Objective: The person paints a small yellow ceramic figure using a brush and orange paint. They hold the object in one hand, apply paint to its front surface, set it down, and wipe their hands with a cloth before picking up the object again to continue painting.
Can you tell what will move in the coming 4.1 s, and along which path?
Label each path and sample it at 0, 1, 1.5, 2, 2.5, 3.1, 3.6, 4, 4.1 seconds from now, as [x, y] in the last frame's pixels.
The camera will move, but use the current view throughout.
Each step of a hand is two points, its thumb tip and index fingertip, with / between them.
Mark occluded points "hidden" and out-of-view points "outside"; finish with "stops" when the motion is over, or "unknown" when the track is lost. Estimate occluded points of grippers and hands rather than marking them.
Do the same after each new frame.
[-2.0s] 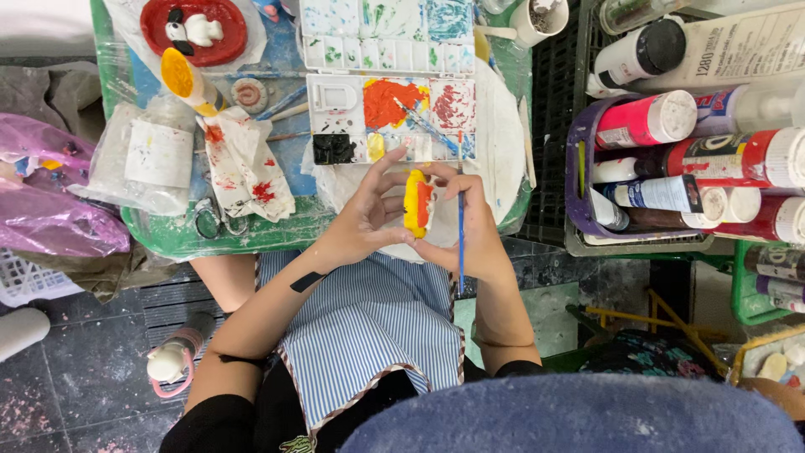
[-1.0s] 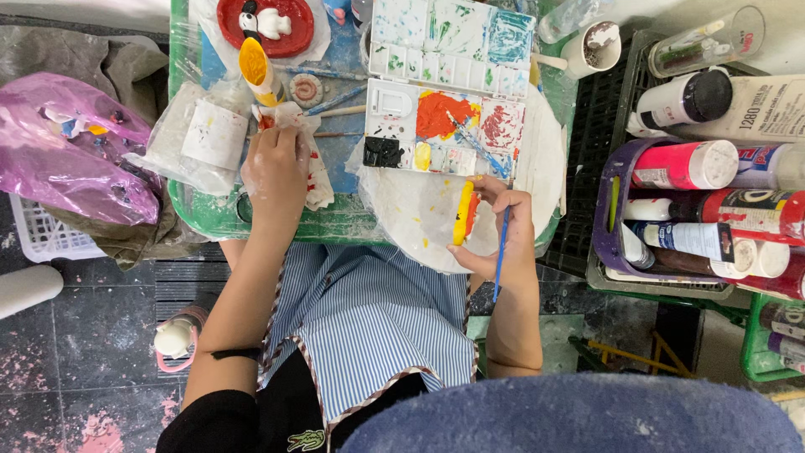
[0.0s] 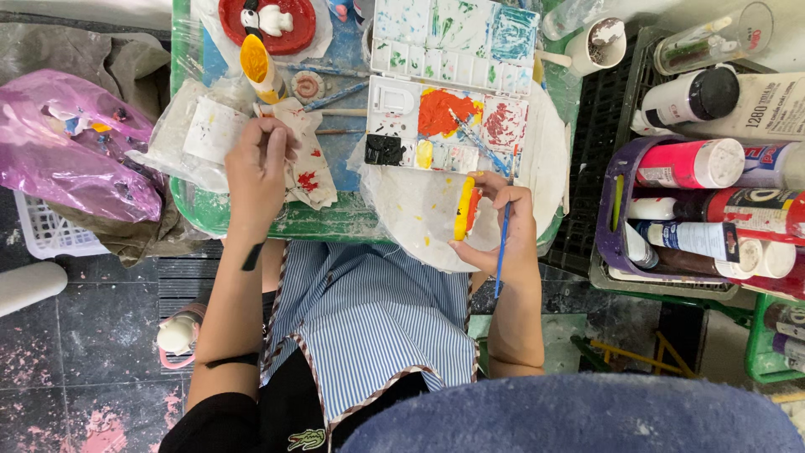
left hand: [282, 132]/[292, 136] [363, 198]/[363, 199] [286, 152]/[318, 170] [296, 171]/[313, 147] [319, 173]/[338, 165] [291, 148]/[283, 139] [274, 152]/[274, 128] [334, 181]/[345, 161] [402, 239]/[411, 176]

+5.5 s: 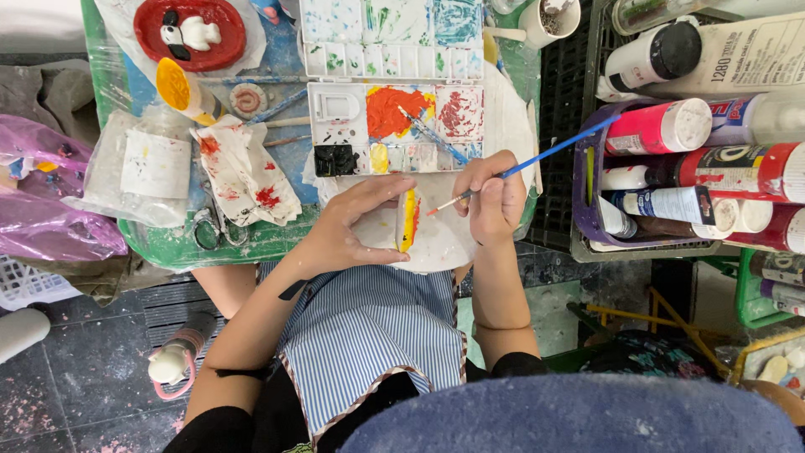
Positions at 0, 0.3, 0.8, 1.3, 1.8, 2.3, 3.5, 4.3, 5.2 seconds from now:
yellow and orange ceramic figure: [407, 219] [409, 223] [410, 232] stops
thin blue paintbrush: [525, 164] [513, 163] [497, 152] [495, 154] [496, 153] [495, 151] [519, 193] [515, 194] [516, 186]
left hand: [402, 260]/[410, 181] [402, 267]/[414, 186] [399, 275]/[419, 198] stops
right hand: [494, 180]/[480, 180] [482, 186]/[469, 187] [471, 181]/[456, 187] [467, 182]/[454, 190] [466, 181]/[453, 189] [466, 178]/[452, 186] [467, 208]/[458, 209] [462, 206]/[456, 208] [467, 200]/[459, 198]

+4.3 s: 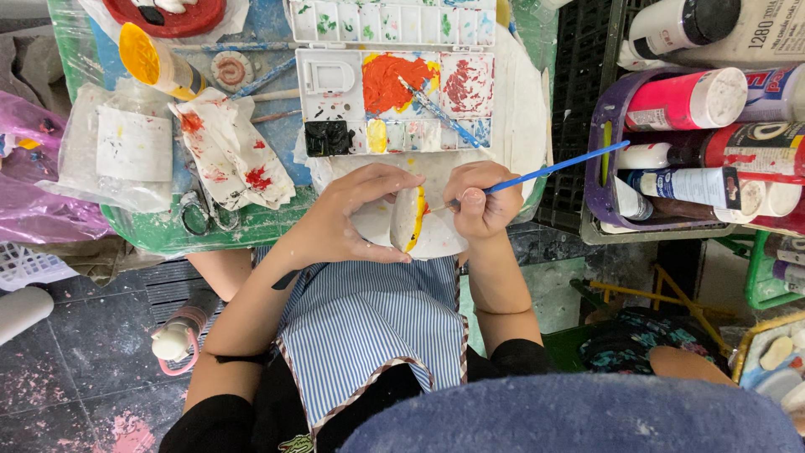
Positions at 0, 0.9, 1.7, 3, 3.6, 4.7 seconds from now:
thin blue paintbrush: [528, 177] [529, 169] [545, 260] [512, 259] [522, 264] [515, 274]
left hand: [404, 262]/[420, 179] [402, 264]/[423, 182] [398, 234]/[407, 192] [407, 222]/[409, 201] stops
right hand: [470, 191]/[463, 193] [475, 184]/[466, 181] [505, 244]/[497, 222] [464, 235]/[462, 221] [472, 241]/[471, 232] [469, 254]/[463, 237]

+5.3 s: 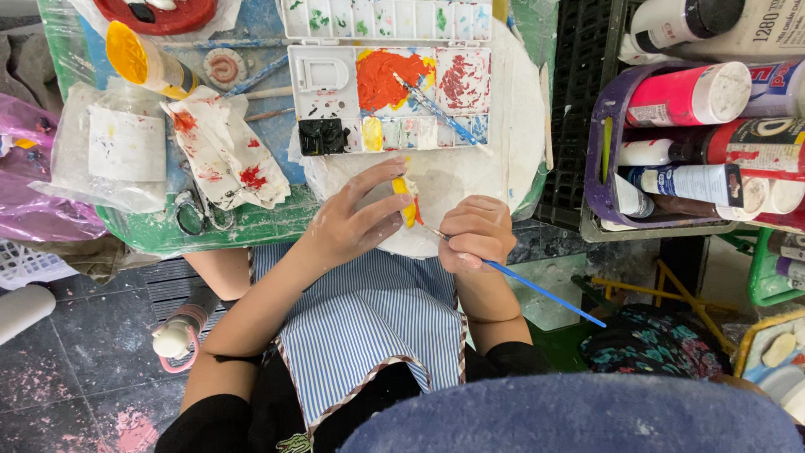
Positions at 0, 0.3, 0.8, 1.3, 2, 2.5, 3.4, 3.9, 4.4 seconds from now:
thin blue paintbrush: [511, 274] [510, 272] [539, 206] [504, 275] [504, 279] [508, 274] [510, 267] [511, 268] [519, 266]
right hand: [462, 255]/[459, 235] [461, 254]/[459, 237] [498, 208]/[483, 205] [446, 233]/[453, 232] [442, 237]/[449, 235] [457, 245]/[459, 231] [457, 237]/[458, 226] [463, 244]/[460, 229] [465, 242]/[463, 229]

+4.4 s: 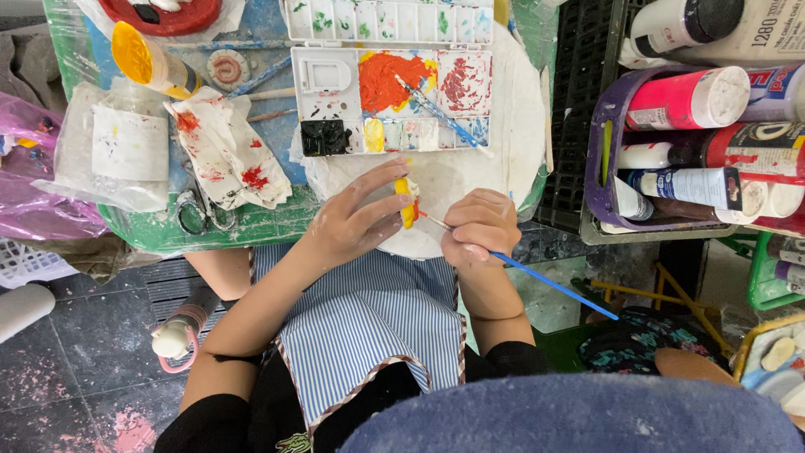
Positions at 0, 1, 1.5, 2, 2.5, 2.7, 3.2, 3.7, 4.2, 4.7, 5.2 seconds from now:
yellow and orange ceramic figure: [406, 203] [405, 198] [389, 188] [376, 154] [390, 171] [390, 173] stops
thin blue paintbrush: [517, 264] [527, 273] [522, 192] [509, 166] [516, 168] [519, 175] [514, 187] [500, 226] [495, 231] [485, 245] [486, 239]
left hand: [403, 220]/[406, 198] [402, 220]/[401, 192] [397, 234]/[378, 146] [344, 167]/[369, 170] [354, 167]/[386, 178] [355, 168]/[388, 177] [356, 168]/[390, 184] stops
right hand: [463, 241]/[461, 227] [466, 248]/[469, 244] [488, 187]/[486, 176] [477, 162]/[477, 159] [469, 156]/[472, 154] [474, 161]/[476, 159] [467, 176]/[471, 171] [447, 204]/[450, 194] [440, 206]/[446, 196] [430, 209]/[436, 203] [433, 207]/[436, 200]

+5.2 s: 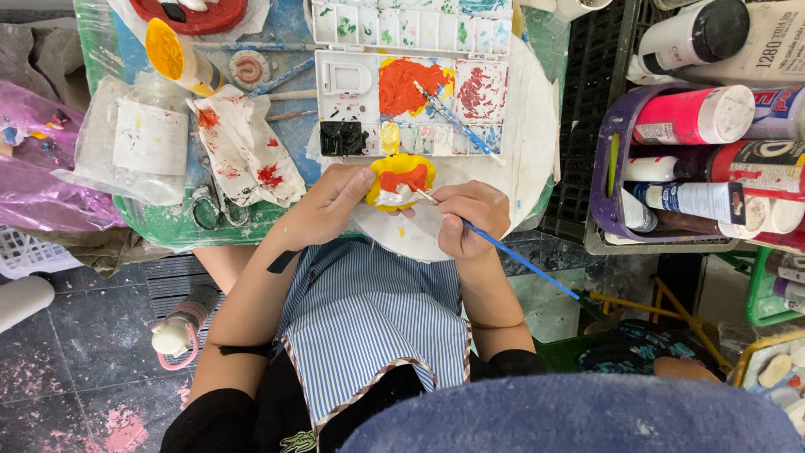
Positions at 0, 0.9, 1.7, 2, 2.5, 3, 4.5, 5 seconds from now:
yellow and orange ceramic figure: [400, 181] [395, 182] [399, 181] [401, 181] [402, 182] [403, 182] [389, 163] [401, 177]
thin blue paintbrush: [496, 243] [492, 248] [488, 250] [486, 246] [503, 243] [522, 220] [511, 238] [541, 217]
left hand: [368, 173]/[398, 190] [363, 165]/[400, 175] [368, 167]/[405, 172] [369, 167]/[407, 172] [374, 166]/[413, 171] [372, 169]/[405, 173] [353, 147]/[404, 140] [382, 176]/[410, 129]
right hand: [445, 209]/[447, 204] [436, 217]/[442, 210] [435, 217]/[442, 208] [435, 216]/[441, 206] [448, 210]/[448, 203] [473, 203]/[462, 194] [484, 227]/[485, 201] [528, 203]/[527, 183]

